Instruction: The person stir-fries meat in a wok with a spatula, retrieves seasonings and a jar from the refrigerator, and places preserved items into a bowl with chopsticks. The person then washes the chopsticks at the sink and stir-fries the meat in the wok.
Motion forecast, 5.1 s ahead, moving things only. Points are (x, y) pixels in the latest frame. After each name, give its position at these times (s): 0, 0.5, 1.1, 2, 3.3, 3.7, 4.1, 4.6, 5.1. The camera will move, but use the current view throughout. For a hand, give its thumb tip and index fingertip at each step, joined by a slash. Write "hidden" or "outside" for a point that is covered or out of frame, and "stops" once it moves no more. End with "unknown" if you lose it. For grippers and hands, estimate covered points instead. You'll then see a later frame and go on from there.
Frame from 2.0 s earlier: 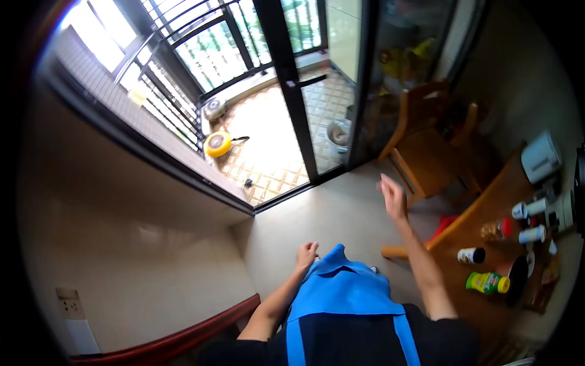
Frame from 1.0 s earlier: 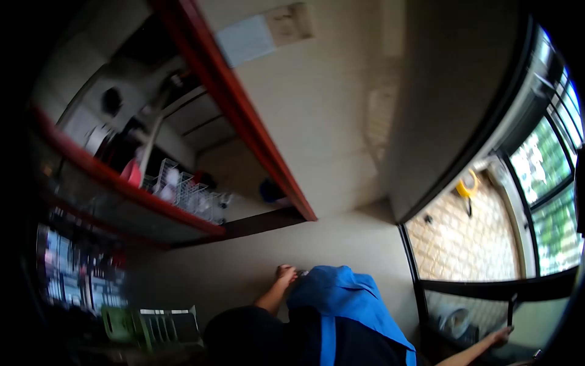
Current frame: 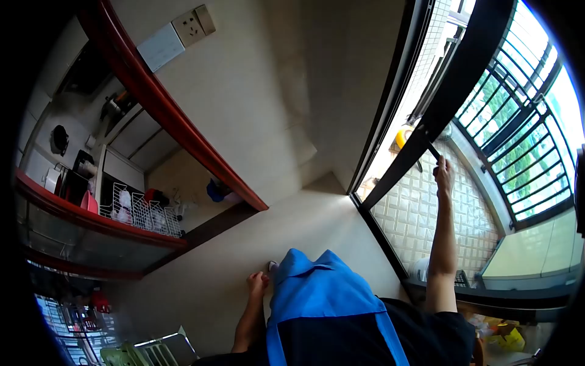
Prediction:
black-framed sliding glass door: (475, 201) (434, 190) (402, 185) hidden hidden hidden hidden hidden hidden
metal spatula with red handle: hidden hidden hidden (118, 85) (126, 67) (135, 72) (123, 74) (126, 69) (128, 80)
left hand: (261, 271)/(261, 271) (245, 288)/(247, 288) (193, 284)/(195, 285) (133, 185)/(135, 186) (118, 97)/(117, 100) stops
right hand: (442, 156)/(436, 164) (420, 125)/(414, 133) (368, 173)/(366, 178) (145, 128)/(146, 129) (133, 61)/(134, 61) (144, 69)/(148, 67) (132, 69)/(133, 68) (133, 62)/(134, 60) (137, 80)/(141, 78)

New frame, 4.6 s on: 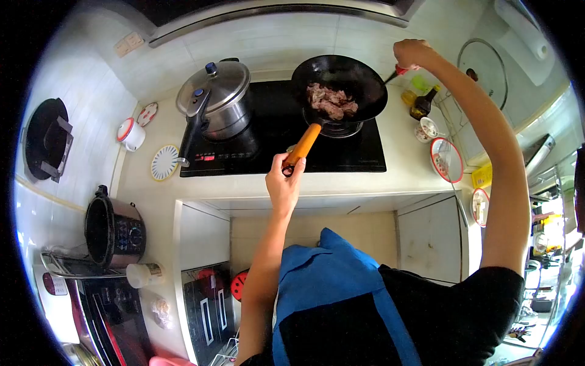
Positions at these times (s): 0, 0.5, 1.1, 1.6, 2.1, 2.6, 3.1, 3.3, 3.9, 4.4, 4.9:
metal spatula with red handle: (388, 80) (349, 104) (354, 73) (352, 78) (361, 66) (313, 52) (362, 58) (358, 56) (376, 78) (372, 78) (366, 88)
right hand: (403, 68)/(410, 66) (360, 114)/(371, 118) (386, 82)/(385, 79) (367, 85)/(366, 82) (394, 73)/(391, 68) (328, 40)/(329, 39) (386, 49)/(383, 45) (384, 52)/(379, 49) (405, 69)/(394, 65) (405, 86)/(400, 81) (399, 94)/(393, 89)

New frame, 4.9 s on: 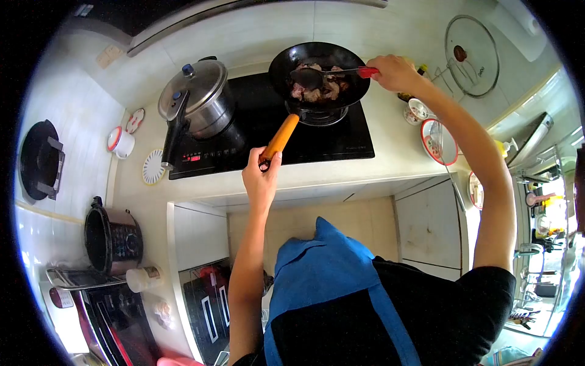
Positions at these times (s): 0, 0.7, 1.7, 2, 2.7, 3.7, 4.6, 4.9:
metal spatula with red handle: (336, 72) (354, 70) (346, 63) (356, 66) (348, 59) (353, 60) (324, 59) (341, 66)
left hand: (279, 153)/(270, 152) (280, 153)/(270, 152) (280, 153)/(270, 151) (280, 153)/(270, 150) (280, 152)/(270, 152) (280, 152)/(270, 152) (280, 154)/(269, 153) (277, 164)/(253, 149)
right hand: (377, 75)/(371, 71) (387, 82)/(381, 78) (387, 79)/(381, 73) (392, 80)/(387, 74) (376, 54)/(374, 51) (383, 59)/(378, 52) (351, 64)/(346, 57) (389, 78)/(377, 70)

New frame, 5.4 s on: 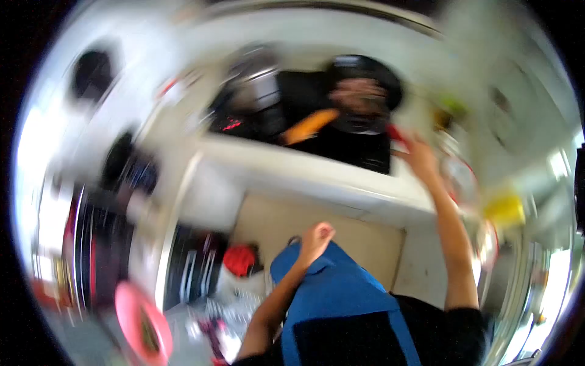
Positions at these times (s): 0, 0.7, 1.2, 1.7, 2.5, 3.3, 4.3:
metal spatula with red handle: (384, 124) (414, 147) hidden hidden hidden hidden hidden
left hand: (333, 232)/(331, 230) (385, 308)/(381, 305) (435, 356)/(434, 353) outside unknown
right hand: (395, 155)/(403, 134) (455, 357)/(455, 356) outside outside outside unknown

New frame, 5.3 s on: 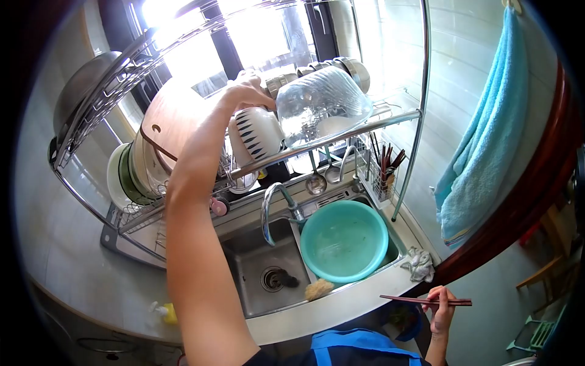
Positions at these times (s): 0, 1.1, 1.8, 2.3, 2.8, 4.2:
pair of dark brown chopsticks: (426, 300) (426, 301) (424, 319) (442, 333) (520, 346) (563, 241)
small stainless steel bowl: (255, 86) (251, 91) (242, 83) (273, 86) (514, 322) (562, 226)
left hand: (273, 107)/(256, 88) (254, 93)/(243, 80) (241, 71)/(240, 70) (312, 163)/(274, 121) (513, 336)/(517, 312) (538, 195)/(534, 191)
right hand: (446, 288)/(432, 299) (446, 286)/(433, 298) (445, 306)/(431, 316) (452, 323)/(439, 331) (520, 340)/(511, 344) (564, 232)/(563, 233)

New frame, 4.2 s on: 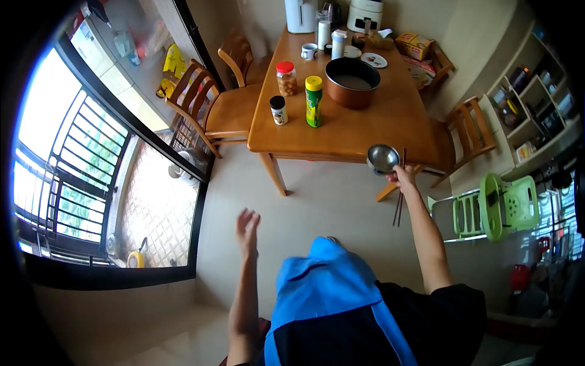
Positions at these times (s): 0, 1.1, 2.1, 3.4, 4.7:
pair of dark brown chopsticks: (400, 188) (357, 56) (417, 129) (447, 101) (451, 134)
small stainless steel bowl: (383, 158) (366, 115) stops
clear jar of preserved fruit: (287, 81) (271, 65) (381, 153) (421, 121) (421, 133)
red screw-on jar lid: (285, 68) (271, 52) (393, 124) (441, 99) (433, 103)
left hand: (255, 217)/(246, 209) (278, 69)/(267, 61) (375, 171)/(390, 135) (425, 136)/(413, 96) (426, 146)/(414, 112)
right hand: (393, 168)/(392, 169) (346, 60)/(350, 58) (392, 154)/(382, 122) (443, 111)/(438, 89) (443, 130)/(445, 125)

